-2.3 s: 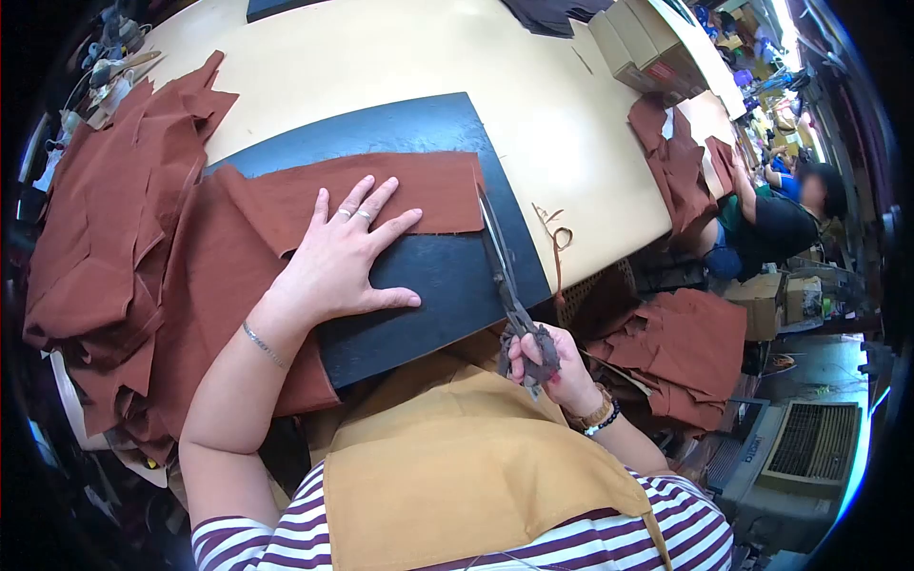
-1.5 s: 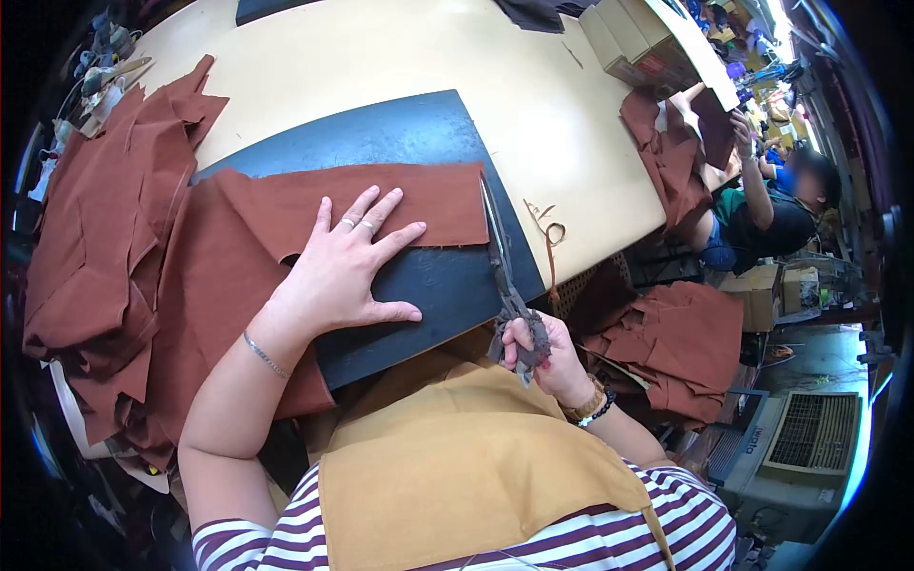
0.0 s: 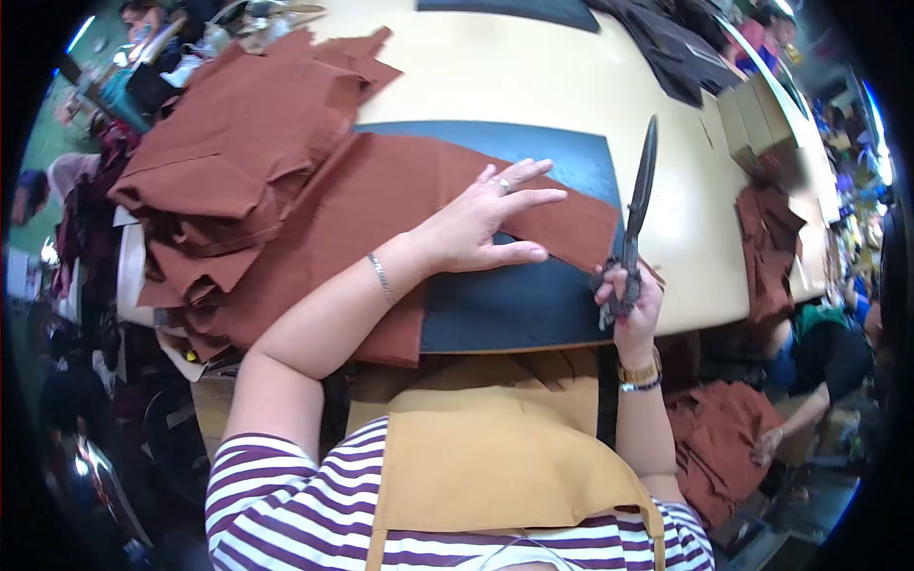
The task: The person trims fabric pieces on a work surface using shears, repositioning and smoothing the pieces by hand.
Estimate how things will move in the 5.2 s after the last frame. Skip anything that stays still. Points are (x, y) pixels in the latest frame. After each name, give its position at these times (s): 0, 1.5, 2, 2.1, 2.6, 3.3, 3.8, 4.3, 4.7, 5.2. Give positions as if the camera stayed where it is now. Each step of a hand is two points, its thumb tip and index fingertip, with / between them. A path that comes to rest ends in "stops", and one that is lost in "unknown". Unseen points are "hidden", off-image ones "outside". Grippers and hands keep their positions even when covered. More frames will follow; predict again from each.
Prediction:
large shears with cloth-wrapped handles: (633, 236) (672, 245) (717, 260) stops
rust-brown fabric piece: (393, 207) (239, 130) (248, 134) stops
rust-brown fabric piece: (721, 443) (721, 443) (721, 443) (721, 443) (721, 443) (736, 459) (512, 137) (509, 213) (518, 218) (505, 230)
thin rust-brown fabric scraps: (654, 276) (654, 276) (654, 276) (637, 329) (613, 409) hidden hidden hidden hidden hidden
left hand: (541, 262)/(563, 195) (293, 188)/(276, 144) (522, 238)/(521, 202) (515, 235)/(517, 202) unknown
right hand: (616, 270)/(610, 271) (671, 271)/(657, 272) (670, 258)/(672, 244) (624, 274)/(631, 253) (694, 399)/(703, 401) (798, 439)/(805, 437) (666, 287)/(644, 242) (691, 331)/(687, 312) (716, 317)/(716, 297) (546, 402)/(613, 326)

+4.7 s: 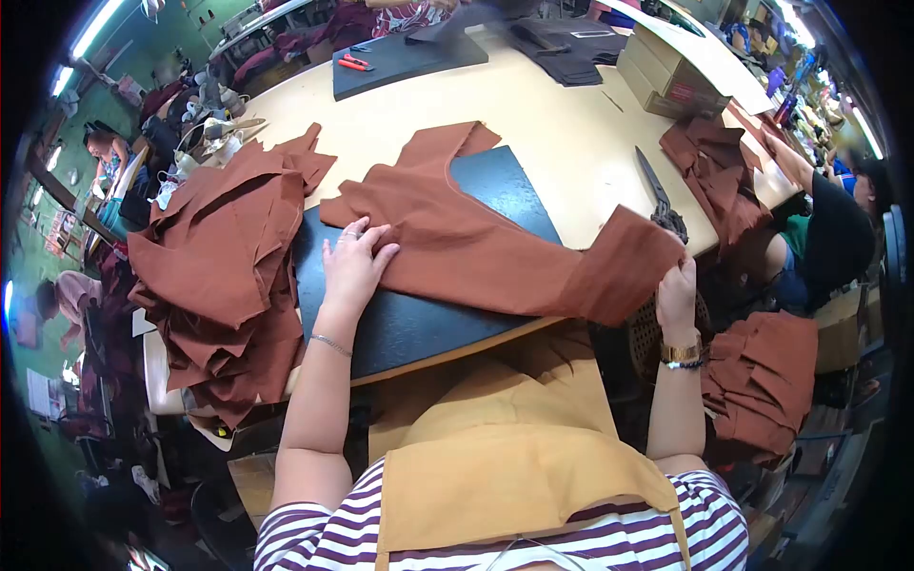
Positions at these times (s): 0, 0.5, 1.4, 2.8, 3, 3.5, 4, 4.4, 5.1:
large shears with cloth-wrapped handles: (661, 203) (661, 203) (661, 203) (661, 203) (660, 197) (660, 210) (573, 327) stops
rust-brown fabric piece: (464, 243) (448, 251) (458, 250) (378, 190) (361, 182) (365, 200) stops
left hand: (394, 247)/(381, 229) (451, 326)/(460, 295) (400, 239)/(370, 228) (445, 244)/(430, 191) (409, 254)/(397, 203) (503, 255)/(511, 226) (491, 259)/(496, 228) unknown
right hand: (661, 246)/(652, 229) (492, 361)/(516, 275) (512, 357)/(507, 331) (613, 233)/(624, 216) (659, 228)/(667, 215) (666, 219)/(658, 228) (604, 350)/(579, 366) (573, 341)/(566, 355) (577, 357)/(575, 365)

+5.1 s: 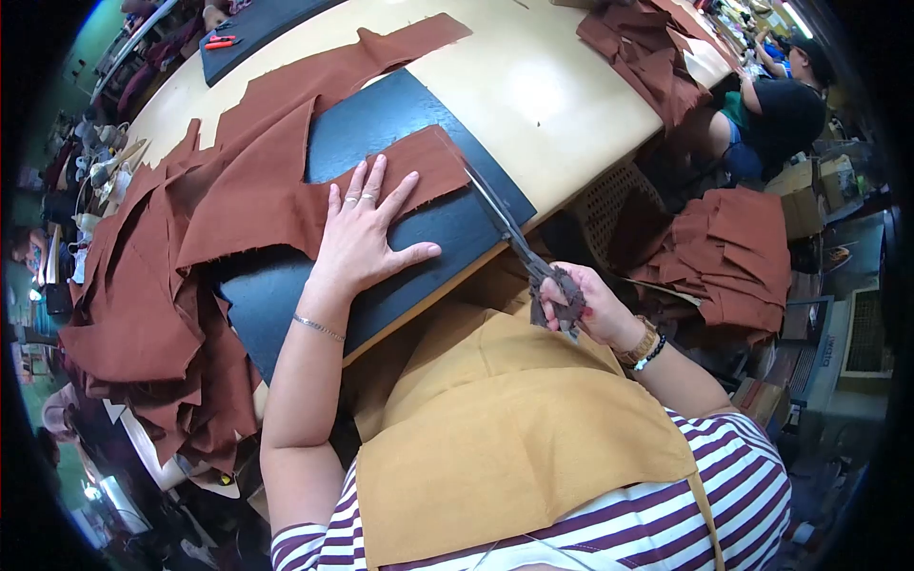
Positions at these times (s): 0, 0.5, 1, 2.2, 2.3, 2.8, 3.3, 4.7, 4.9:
large shears with cloth-wrapped handles: (523, 250) (523, 245) (522, 245) (521, 236) (521, 238) (558, 201) (572, 186) (501, 280) (501, 280)
rust-brown fabric piece: (260, 186) hidden hidden hidden hidden (249, 179) (334, 126) (262, 180) (263, 182)
right hand: (545, 285)/(544, 293) (539, 272)/(538, 286) (535, 271)/(536, 283) (527, 257)/(526, 268) (526, 259)/(527, 270) (586, 216)/(565, 240) (608, 207)/(579, 231) (552, 312)/(558, 312) (549, 312)/(557, 312)

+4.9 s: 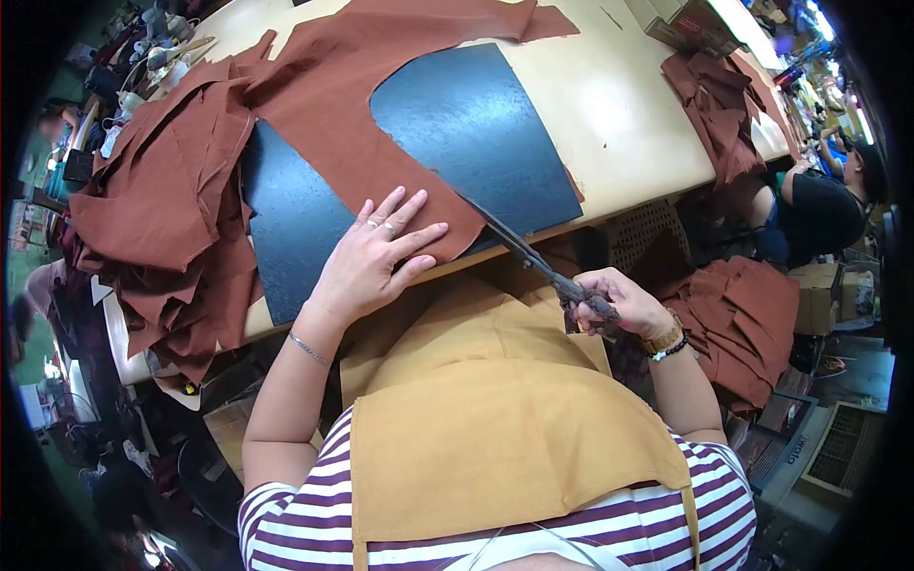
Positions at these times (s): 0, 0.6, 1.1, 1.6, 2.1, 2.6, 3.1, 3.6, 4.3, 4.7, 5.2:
large shears with cloth-wrapped handles: (538, 264) (532, 259) (521, 256) (512, 249) (508, 255) (530, 240) (520, 253) (532, 268) (498, 252) (494, 248) (488, 236)
rust-brown fabric piece: (336, 100) (335, 104) (335, 108) (336, 100) (338, 92) (395, 121) (395, 132) (380, 131) (360, 129) (357, 117) hidden
left hand: (430, 260)/(439, 229) (430, 258)/(399, 188) (432, 263)/(400, 191) unknown
right hand: (572, 310)/(578, 314) (567, 302)/(575, 308) (551, 296)/(562, 302) (538, 284)/(548, 291) (545, 292)/(548, 302) (578, 267)/(560, 287) (566, 278)/(555, 305) (592, 288)/(577, 317) (523, 292)/(527, 303) (516, 296)/(522, 307) (510, 281)/(517, 292)

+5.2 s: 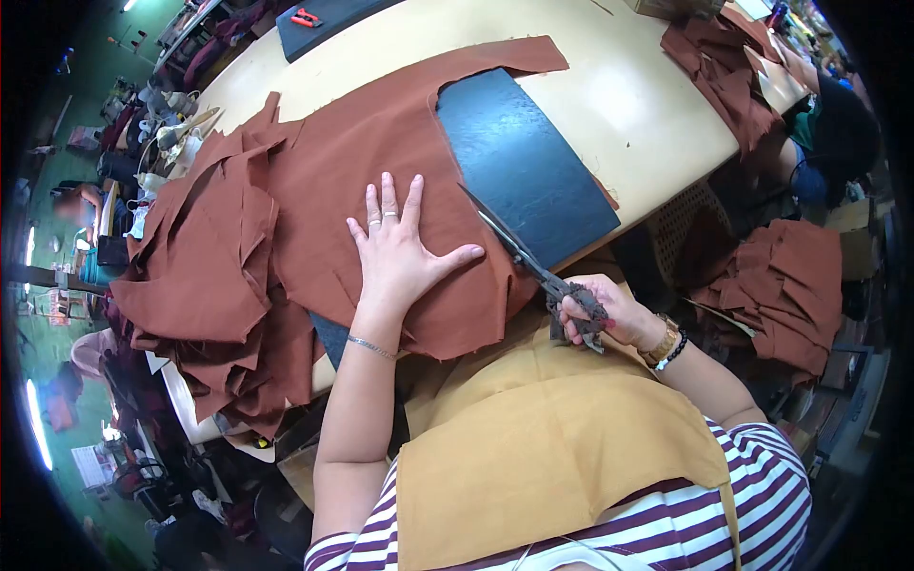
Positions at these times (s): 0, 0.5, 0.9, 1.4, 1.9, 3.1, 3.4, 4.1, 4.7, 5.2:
large shears with cloth-wrapped handles: (531, 266) (538, 273) (540, 272) (540, 270) (541, 261) (544, 248) (546, 251) (544, 249) stops
rust-brown fabric piece: hidden hidden hidden hidden (408, 190) (418, 194) (421, 195) (436, 212) (448, 226) (454, 238)
right hand: (559, 306)/(568, 315) (558, 311)/(569, 325) (558, 309)/(565, 324) (555, 303)/(549, 313) (554, 293)/(553, 306) (555, 272)/(550, 285) (562, 288)/(558, 296) (563, 283)/(557, 291) (561, 275)/(561, 287) (555, 276)/(552, 286)

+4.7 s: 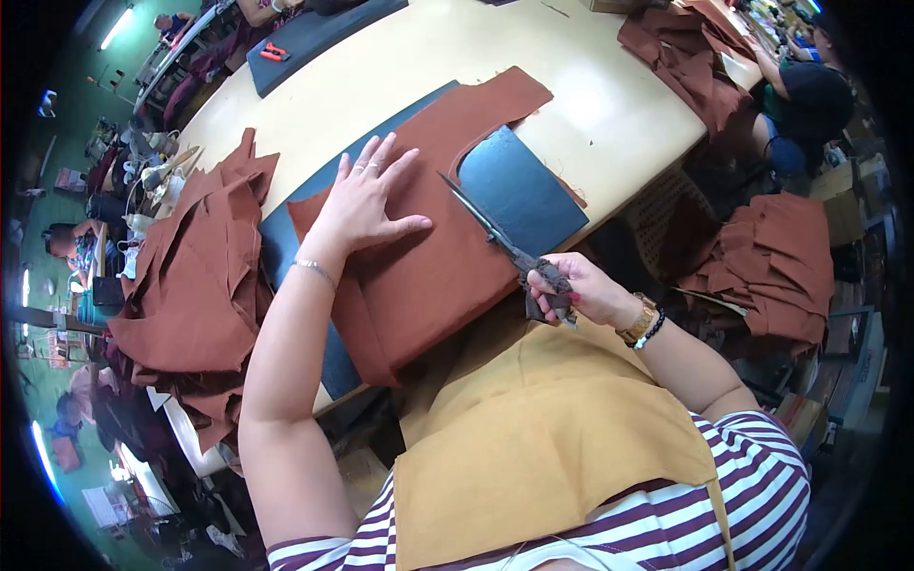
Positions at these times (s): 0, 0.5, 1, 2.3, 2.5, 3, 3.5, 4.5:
rust-brown fabric piece: (421, 243) (428, 254) (432, 263) (433, 271) (434, 269) (447, 278) hidden hidden
left hand: (426, 224)/(411, 151) (439, 236)/(404, 167) (429, 228)/(397, 191) (422, 202)/(408, 174) (430, 215)/(412, 156) (450, 230)/(414, 176) unknown

